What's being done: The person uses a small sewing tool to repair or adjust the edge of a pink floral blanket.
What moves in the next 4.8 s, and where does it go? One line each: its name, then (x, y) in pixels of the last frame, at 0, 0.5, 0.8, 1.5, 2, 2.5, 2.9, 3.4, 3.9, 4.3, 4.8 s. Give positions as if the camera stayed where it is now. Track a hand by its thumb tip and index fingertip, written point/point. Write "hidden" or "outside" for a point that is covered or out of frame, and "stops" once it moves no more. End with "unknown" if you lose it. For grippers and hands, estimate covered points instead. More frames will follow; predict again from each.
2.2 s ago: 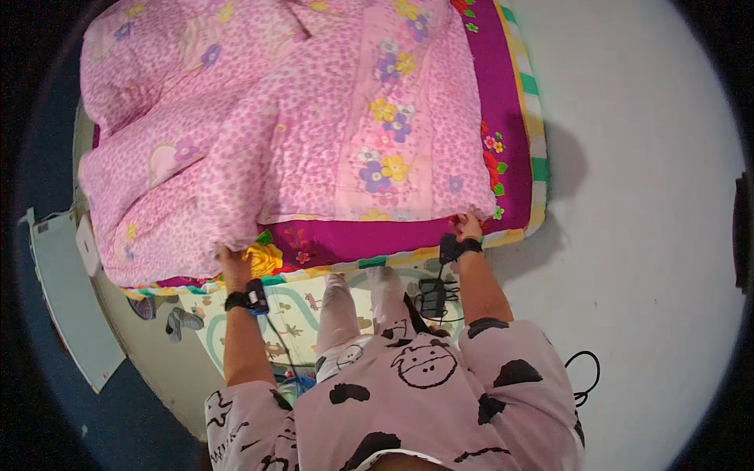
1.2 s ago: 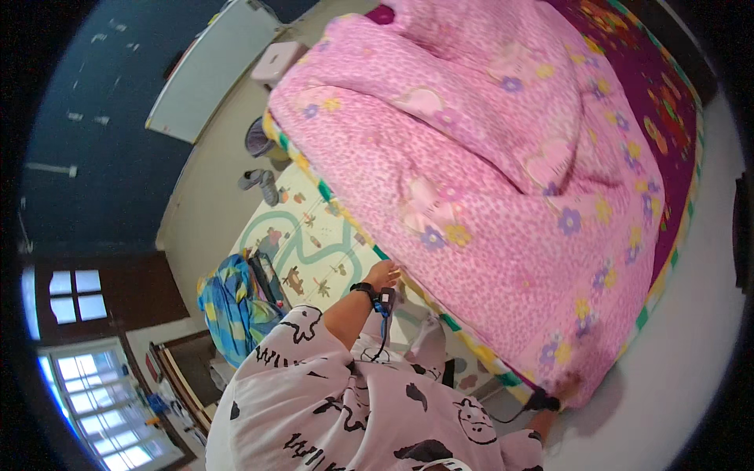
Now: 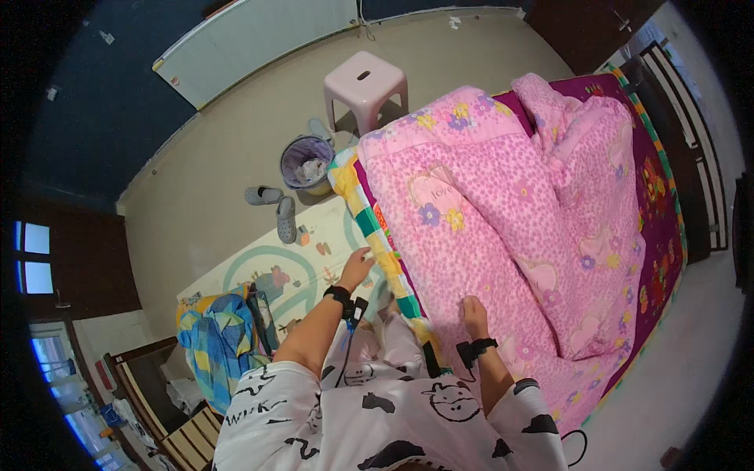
pink floral blanket: (518, 235) (518, 235) (518, 235) (495, 182) (480, 174) (479, 162) (479, 157) (488, 158) (486, 160) (490, 162) (488, 154)
small thread snips: hidden hidden hidden hidden hidden (404, 155) (427, 126) (412, 154) (402, 156) stops
left hand: (372, 256)/(367, 247) (356, 255)/(355, 251) (350, 199)/(349, 192) (373, 157)/(352, 167) (369, 154)/(370, 154) (385, 173)/(385, 172) (387, 180)/(389, 179) (396, 167)/(389, 162) (391, 164)/(379, 163) (396, 168)/(365, 174) (388, 161)/(382, 156)
right hand: (468, 297)/(464, 306) (450, 225)/(453, 230) (448, 181)/(453, 189) (430, 142)/(425, 148) (432, 143)/(427, 150) (405, 162)/(403, 154) (419, 135)/(424, 137) (418, 153)/(416, 157) (408, 158)/(407, 157) (410, 159)/(408, 162) (407, 153)/(408, 152)

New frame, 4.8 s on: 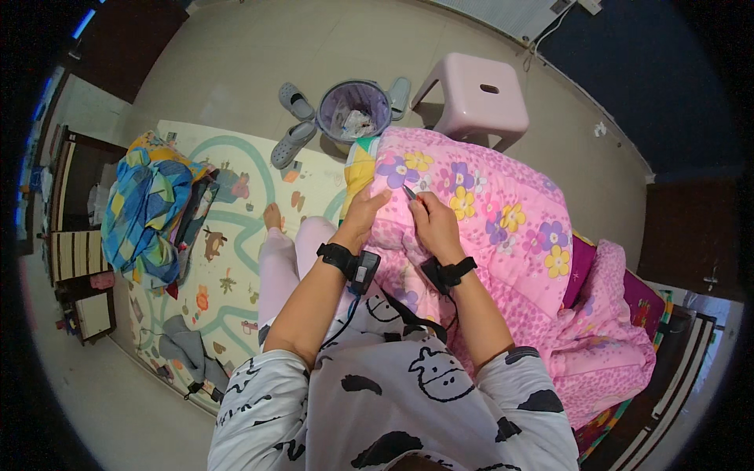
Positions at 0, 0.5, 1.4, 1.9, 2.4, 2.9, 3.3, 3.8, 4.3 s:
pink floral blanket: (509, 265) (510, 270) (491, 267) (502, 277) (503, 282) (503, 282) (503, 280) (493, 275) (498, 283)
small thread snips: (411, 194) (415, 213) (551, 153) (408, 238) (414, 226) (411, 231) (401, 238) (576, 179) (401, 259)
left hand: (389, 190)/(392, 178) (390, 190)/(395, 178) (395, 177)/(394, 164) (394, 221)/(393, 214) (378, 212)/(391, 214) (376, 211)/(388, 212) (378, 212)/(390, 214) (379, 208)/(388, 208) (372, 230)/(381, 230)
right hand: (415, 203)/(419, 202) (420, 220)/(424, 213) (550, 159)/(547, 149) (411, 244)/(404, 239) (416, 236)/(419, 226) (415, 241)/(419, 232) (405, 246)/(409, 237) (572, 185)/(567, 183) (405, 269)/(408, 260)

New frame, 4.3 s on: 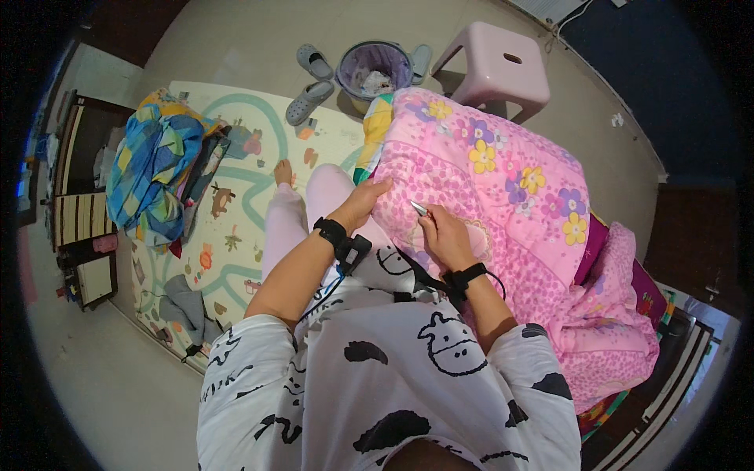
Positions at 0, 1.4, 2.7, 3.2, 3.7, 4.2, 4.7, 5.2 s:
pink floral blanket: (518, 241) (520, 242) (513, 245) (487, 255) (475, 269) (493, 309) (494, 311) (488, 313)
small thread snips: (419, 210) (411, 216) (457, 225) (433, 258) (413, 296) (425, 267) (389, 272) (387, 273)
left hand: (391, 179)/(400, 182) (391, 177)/(399, 183) (398, 173)/(401, 182) (377, 230)/(382, 228) (389, 265)/(381, 251) (365, 248)/(374, 242) stops
right hand: (423, 220)/(427, 212) (414, 225)/(421, 219) (451, 235)/(451, 229) (424, 265)/(435, 260) (408, 303)/(413, 298) (428, 270)/(420, 268) (391, 282)/(396, 272) (389, 282)/(394, 274)

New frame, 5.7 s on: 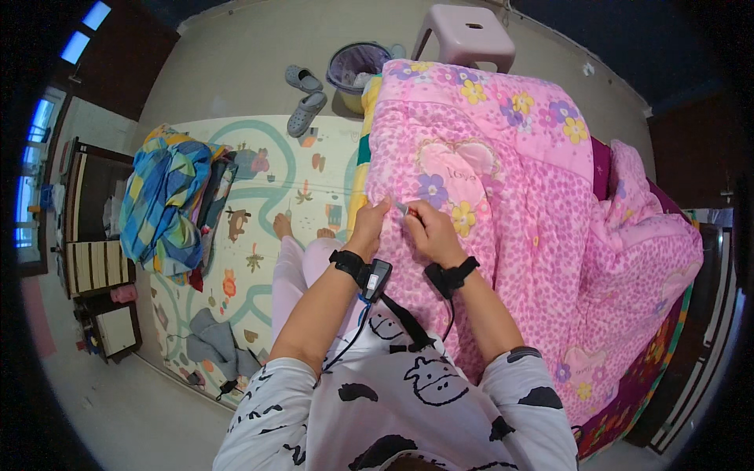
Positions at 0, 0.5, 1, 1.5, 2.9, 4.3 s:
pink floral blanket: (524, 230) (519, 231) (515, 241) (513, 239) (515, 235) (485, 248)
small thread snips: (404, 210) (413, 225) (421, 239) (406, 241) (445, 228) hidden
left hand: (389, 198)/(392, 198) (375, 199)/(377, 202) (382, 224)/(387, 217) (379, 220)/(387, 217) (381, 220)/(387, 216) (384, 274)/(388, 280)
right hand: (407, 219)/(410, 210) (607, 259)/(595, 257) (427, 249)/(427, 241) (411, 249)/(415, 243) (453, 234)/(450, 228) (474, 271)/(469, 273)

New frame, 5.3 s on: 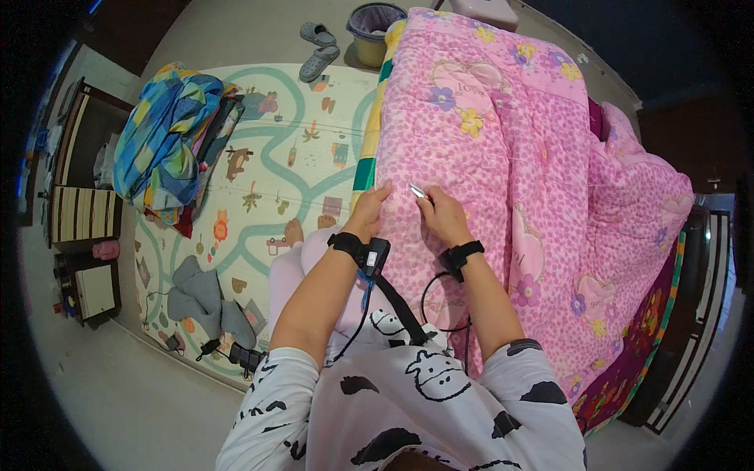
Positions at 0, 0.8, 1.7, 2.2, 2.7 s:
small thread snips: (419, 192) (417, 194) (414, 199) (414, 196) (440, 172)
right hand: (422, 198)/(427, 196) (419, 202)/(425, 199) (416, 207)/(422, 204) (414, 205)/(420, 202) (433, 185)/(437, 180)

